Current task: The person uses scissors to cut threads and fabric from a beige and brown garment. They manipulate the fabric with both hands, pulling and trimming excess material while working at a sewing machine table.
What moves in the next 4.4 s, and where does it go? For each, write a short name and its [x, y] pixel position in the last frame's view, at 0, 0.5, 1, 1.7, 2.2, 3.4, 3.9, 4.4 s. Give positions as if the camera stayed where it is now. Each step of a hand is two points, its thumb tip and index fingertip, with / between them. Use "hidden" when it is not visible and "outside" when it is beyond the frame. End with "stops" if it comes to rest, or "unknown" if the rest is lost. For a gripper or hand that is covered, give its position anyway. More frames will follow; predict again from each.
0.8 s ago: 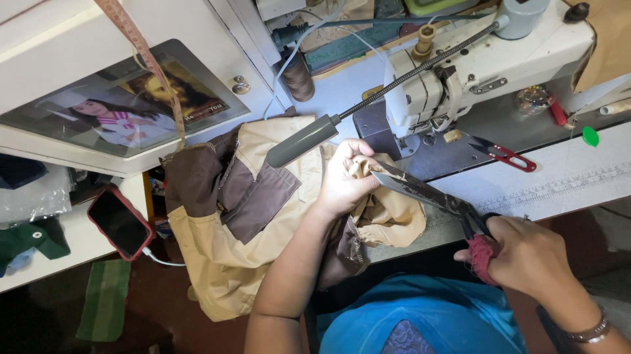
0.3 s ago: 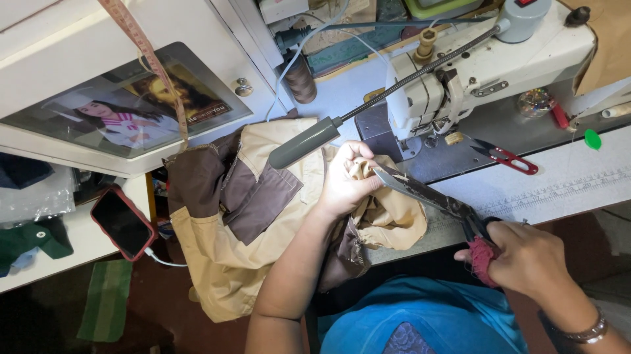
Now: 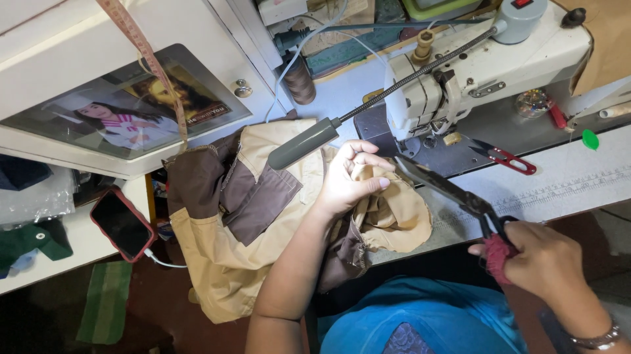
large scissors with pink-wrapped handle: [471, 203] [467, 206] [457, 205] [455, 205] [470, 209] [463, 202] [463, 209] [457, 206]
left hand: [387, 182]/[374, 153] [387, 176]/[376, 169] [387, 179]/[373, 169] [384, 179]/[374, 168] [387, 180]/[371, 162] stops
right hand: [477, 244]/[522, 255] [475, 250]/[528, 252] [463, 250]/[514, 244] [460, 247]/[509, 248] [477, 254]/[526, 255] [466, 242]/[514, 252] [470, 251]/[520, 254] [461, 243]/[511, 249]

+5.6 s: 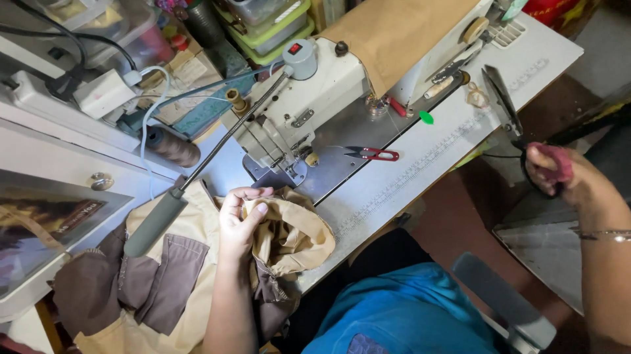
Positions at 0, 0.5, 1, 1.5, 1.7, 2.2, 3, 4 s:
large scissors with pink-wrapped handle: [517, 130] [531, 71] hidden hidden hidden hidden hidden hidden
beige and brown garment: [197, 280] [199, 282] [192, 292] [177, 318] [186, 306] [192, 302] [171, 314] [188, 308]
left hand: [263, 207]/[256, 195] [253, 207]/[247, 194] [234, 201]/[235, 197] [229, 263]/[215, 263] [278, 271]/[249, 273] [255, 308]/[248, 304] [237, 337]/[226, 333] [178, 245]/[165, 230]
right hand: [528, 150]/[536, 166] [516, 105]/[546, 85] [490, 80]/[493, 70] [375, 182]/[382, 166] [297, 231]/[285, 205] [315, 197]/[310, 198] [291, 250]/[286, 247] [293, 255]/[285, 237]

